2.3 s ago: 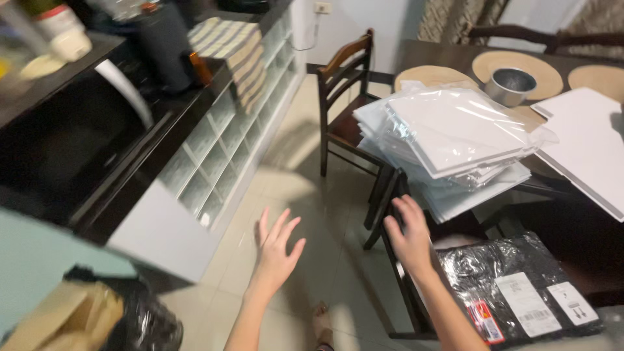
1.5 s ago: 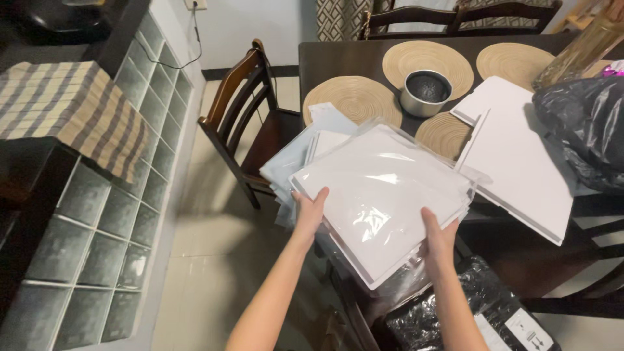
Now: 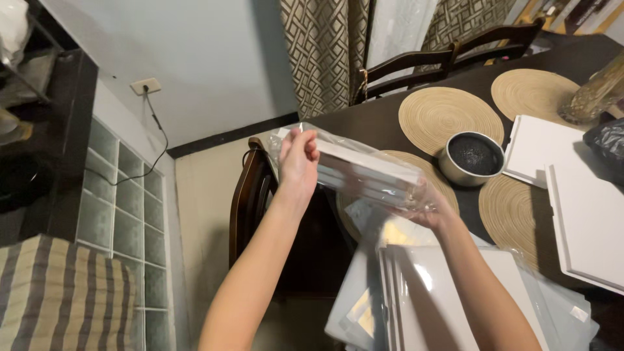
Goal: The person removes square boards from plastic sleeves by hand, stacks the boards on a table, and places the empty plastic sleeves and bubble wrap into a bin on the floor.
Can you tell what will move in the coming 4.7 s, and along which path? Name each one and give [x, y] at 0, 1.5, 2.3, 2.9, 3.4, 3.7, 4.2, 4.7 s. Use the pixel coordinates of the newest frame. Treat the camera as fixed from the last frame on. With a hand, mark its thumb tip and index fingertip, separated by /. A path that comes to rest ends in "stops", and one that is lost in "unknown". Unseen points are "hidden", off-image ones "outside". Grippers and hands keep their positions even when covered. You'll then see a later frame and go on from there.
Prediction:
stack of white square boards in clear sleeve: [356, 174] [343, 108] [345, 119] [331, 138] [336, 147] [335, 127] [344, 115] [355, 113]
left hand: [310, 133]/[301, 131] [308, 69]/[294, 33] [277, 153]/[282, 154] [274, 172]/[276, 180] [283, 182]/[286, 178] [284, 152]/[285, 147] [285, 141]/[282, 131] [299, 148]/[299, 133]
right hand: [414, 173]/[389, 177] [441, 64]/[441, 72] [394, 175]/[398, 161] [347, 223]/[342, 204] [351, 213]/[366, 200] [368, 194]/[371, 182] [389, 169]/[391, 164] [423, 148]/[420, 145]

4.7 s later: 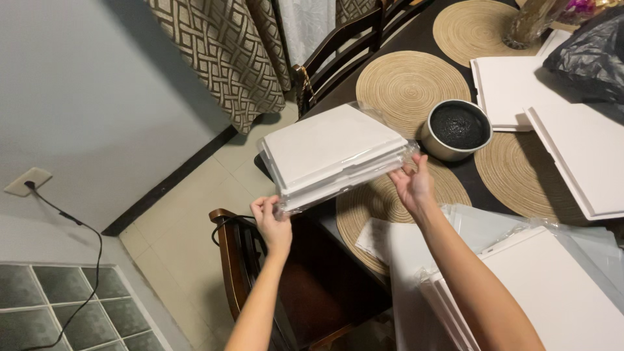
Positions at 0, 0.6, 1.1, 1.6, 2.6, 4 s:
stack of white square boards: [522, 297] [522, 297] outside outside outside outside
clear plastic sleeve: [522, 297] [522, 297] outside [596, 350] outside outside
left hand: [282, 211]/[276, 196] [335, 264]/[319, 252] outside/[442, 342] [409, 317]/[372, 287] [463, 299]/[503, 289] outside
right hand: [418, 157]/[409, 150] [504, 245]/[512, 230] outside [577, 252]/[545, 225] outside/[610, 195] outside/[609, 320]

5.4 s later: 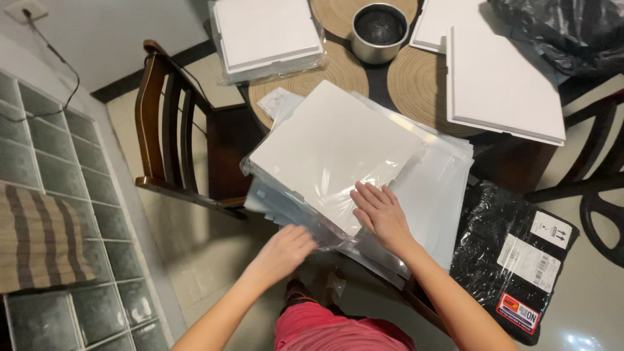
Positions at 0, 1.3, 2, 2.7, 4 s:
stack of white square boards: [336, 156] [331, 153] [336, 153] [318, 170] [170, 188]
clear plastic sleeve: [333, 164] [329, 161] [329, 167] [314, 179] [376, 171]
left hand: [303, 259]/[309, 249] [266, 175]/[262, 182] [245, 225]/[246, 215] [278, 186]/[285, 187] [125, 217]/[143, 213]
right hand: [356, 212]/[354, 191] [323, 180]/[326, 178] [338, 153]/[342, 150] [387, 151]/[387, 156] [470, 133]/[470, 139]

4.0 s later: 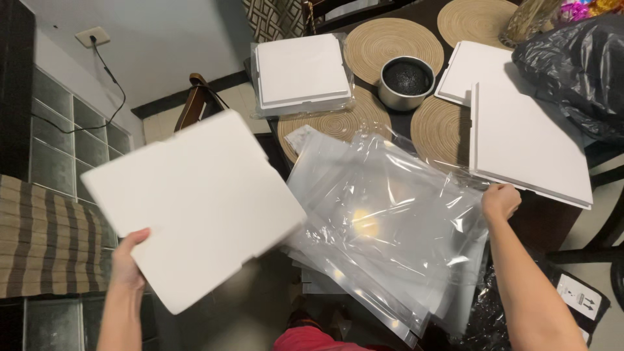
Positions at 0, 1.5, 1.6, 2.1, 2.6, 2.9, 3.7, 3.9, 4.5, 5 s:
stack of white square boards: [195, 210] [314, 33] [314, 34] [373, 46] [397, 67] [399, 68] [393, 64] [393, 64] [393, 64] hidden
clear plastic sleeve: [395, 210] [368, 110] [368, 110] [368, 110] [368, 110] [368, 110] [320, 167] [274, 160] [185, 277] outside
round metal pot with dark inside: [406, 83] [427, 37] [435, 27] [435, 27] [435, 27] [435, 27] [435, 27] [435, 27] hidden hidden
left hand: [149, 232]/[165, 229] [294, 76]/[292, 77] [295, 77]/[292, 78] [350, 70]/[356, 45] [365, 100]/[390, 85] [345, 145]/[347, 111] [297, 130]/[299, 128] [309, 134]/[308, 129] outside/[163, 292] outside
right hand: [495, 183]/[495, 189] [420, 70]/[423, 70] [412, 69]/[424, 63] [435, 93]/[419, 92] [426, 104]/[437, 109] [424, 99]/[444, 111] [336, 165]/[362, 136] [304, 189]/[332, 146] [264, 239]/[265, 237] outside

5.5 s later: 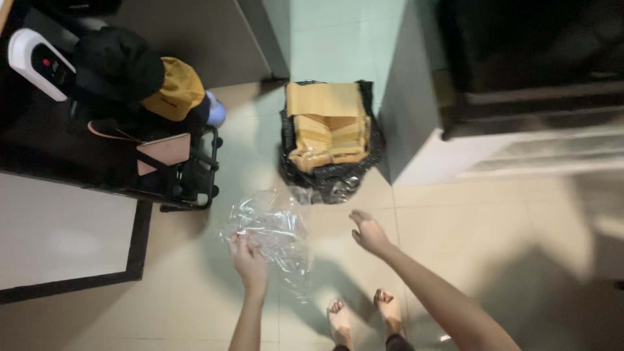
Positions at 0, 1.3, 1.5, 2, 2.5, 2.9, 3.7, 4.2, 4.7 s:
clear plastic sleeve: [273, 234] [331, 200] [325, 196] [389, 213] [465, 190] [470, 184] [436, 172] [449, 180] [449, 180]
cardboard box bin wrapped in black plastic: [329, 137] [327, 176] [319, 174] [404, 190] [482, 168] [490, 171] [455, 185] [486, 173] [465, 181]
left hand: [249, 244]/[249, 233] [319, 219]/[319, 210] [318, 212]/[318, 204] [385, 231]/[386, 211] [461, 202]/[454, 178] [457, 197]/[461, 184] [427, 173]/[418, 172] [448, 185]/[459, 175] [504, 178]/[517, 170]
right hand: [354, 232]/[352, 217] [368, 199]/[395, 177] [358, 189]/[378, 178] [434, 246]/[447, 242] [465, 229]/[479, 234] [490, 184]/[502, 170] [482, 204]/[485, 200] [462, 209]/[469, 208] [523, 236]/[526, 234]

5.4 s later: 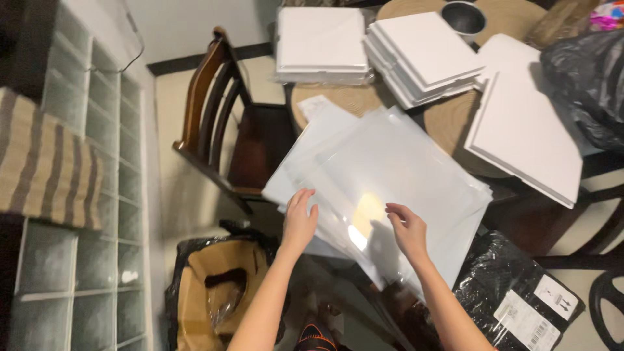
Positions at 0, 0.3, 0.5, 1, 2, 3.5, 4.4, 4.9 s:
stack of white square boards in clear sleeve: [322, 42] [322, 42] [322, 42] [319, 25] outside [424, 177] [388, 178] [385, 173]
stack of white square boards: [424, 56] [424, 56] [424, 56] [418, 46] [397, 56] stops
left hand: [315, 207]/[312, 192] [311, 152]/[300, 136] [300, 113]/[275, 115] [284, 63]/[269, 80] [267, 98]/[234, 86] [348, 207]/[331, 189] [325, 202]/[322, 191] [325, 180]/[330, 182]
right hand: [392, 213]/[389, 205] [376, 189]/[380, 171] [361, 183]/[369, 165] [420, 116]/[432, 121] [376, 104]/[368, 99] [369, 210]/[378, 185] [436, 177]/[452, 162] [448, 180]/[447, 183]

